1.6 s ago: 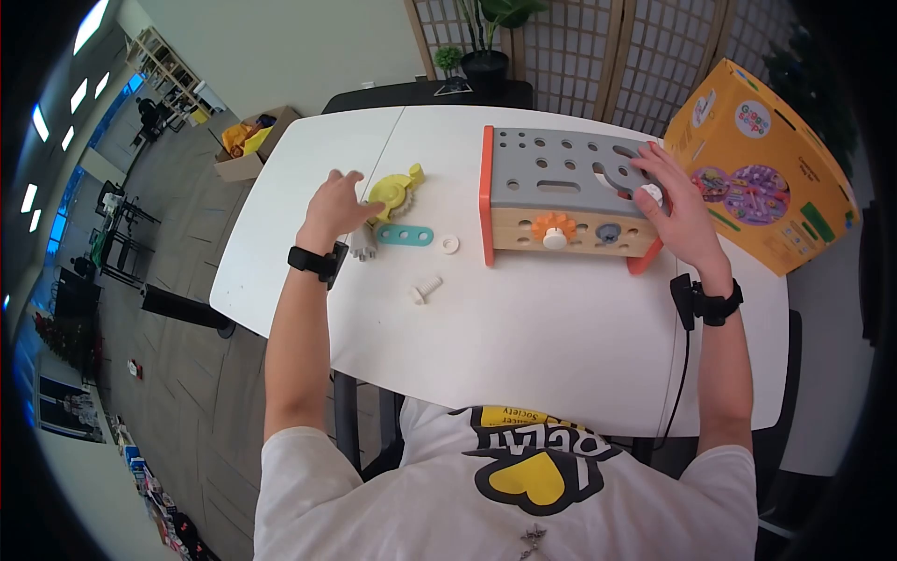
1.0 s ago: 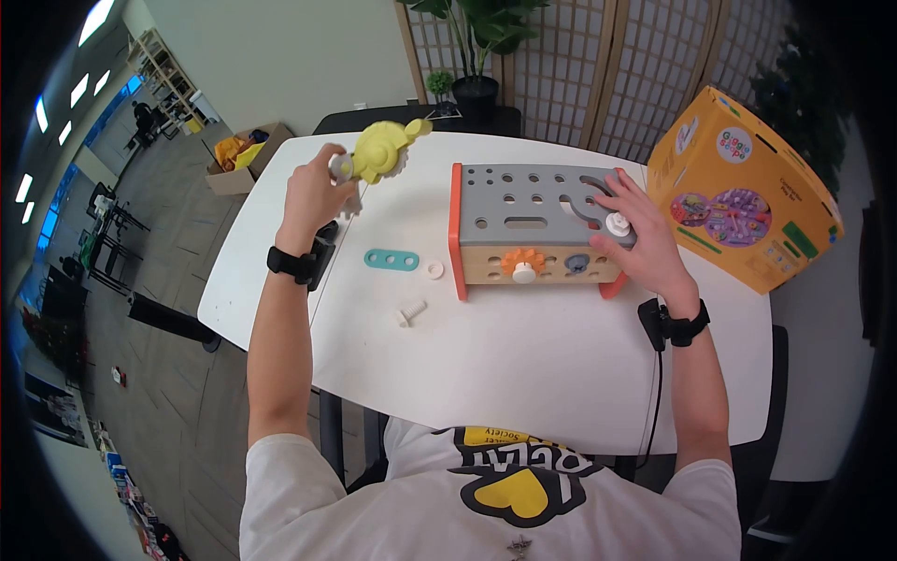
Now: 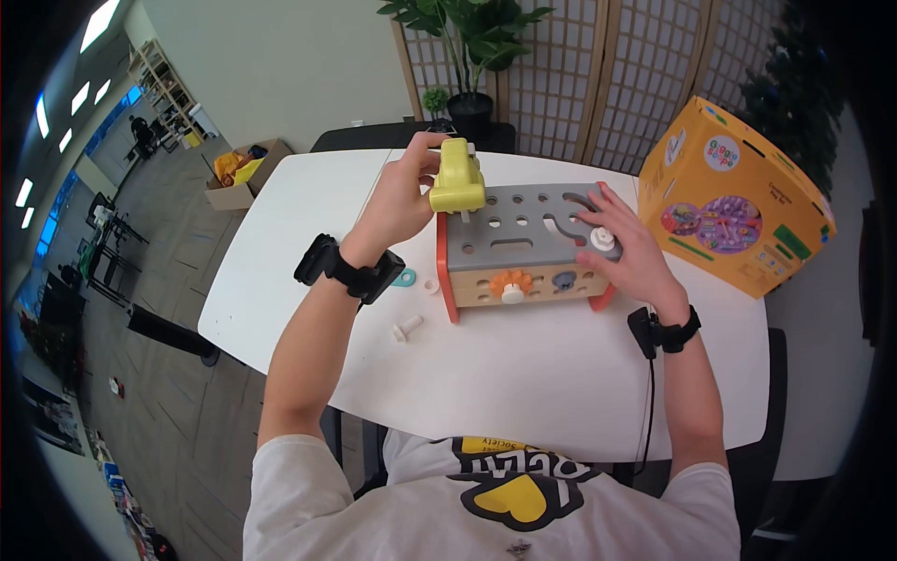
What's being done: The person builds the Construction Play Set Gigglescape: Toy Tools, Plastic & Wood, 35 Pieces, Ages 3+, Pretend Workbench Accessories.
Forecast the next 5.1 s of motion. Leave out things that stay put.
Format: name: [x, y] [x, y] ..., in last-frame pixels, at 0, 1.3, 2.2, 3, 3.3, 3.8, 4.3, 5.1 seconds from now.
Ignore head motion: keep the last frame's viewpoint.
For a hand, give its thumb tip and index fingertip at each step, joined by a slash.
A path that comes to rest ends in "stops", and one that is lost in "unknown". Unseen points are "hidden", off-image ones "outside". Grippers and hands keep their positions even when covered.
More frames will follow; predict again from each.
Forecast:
wooden toy workbench with orange sides: [526, 248] [526, 248] [516, 255] [540, 249] [537, 251] [539, 263] stops
white toy bolt: [406, 328] [401, 243] [433, 230] [436, 234] [441, 245] [449, 260] [456, 272] [454, 270]
white toy nut: [430, 285] [430, 285] hidden hidden hidden hidden [432, 279] [493, 280]
left hand: [452, 184]/[452, 144] [407, 253]/[412, 236] [438, 249]/[437, 206] [456, 291]/[439, 198] [452, 253]/[442, 202] [441, 242]/[445, 225] [434, 291]/[436, 275] [459, 273]/[457, 241]
right hand: [577, 260]/[582, 218] [600, 252]/[586, 214] [593, 252]/[594, 200] [621, 253]/[615, 240] [623, 257]/[613, 237] [620, 248]/[626, 223] [552, 303]/[542, 282] [492, 286]/[493, 273]

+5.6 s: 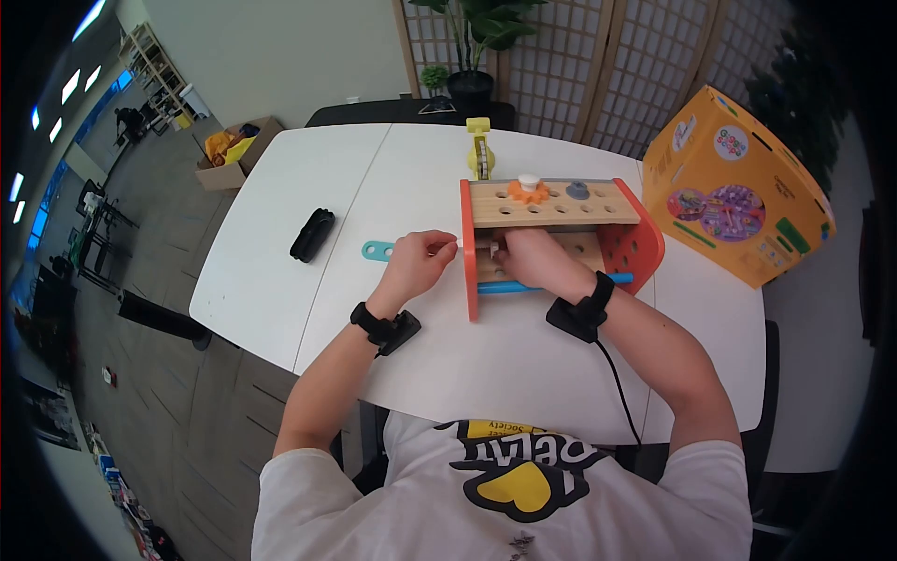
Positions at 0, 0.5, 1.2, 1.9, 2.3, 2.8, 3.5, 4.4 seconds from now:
white toy bolt: [461, 244] [461, 245] [460, 244] [463, 245] [480, 245] stops

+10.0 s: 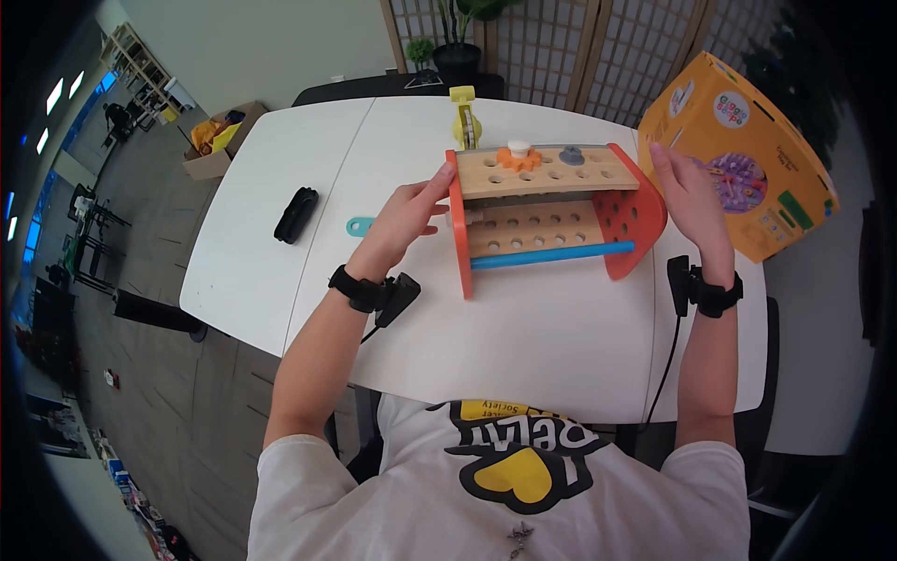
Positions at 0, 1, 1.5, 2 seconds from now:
wooden toy workbench with orange sides: [549, 213] [537, 180] stops
teal strip with three holes: [360, 226] [360, 226] [378, 228] [406, 153]
left hand: [448, 168]/[446, 190] [451, 234]/[454, 164] [363, 243]/[372, 217] [389, 177]/[389, 148]
right hand: [649, 148]/[648, 159] [615, 223]/[620, 184] [621, 208]/[630, 159] [620, 190]/[623, 148]

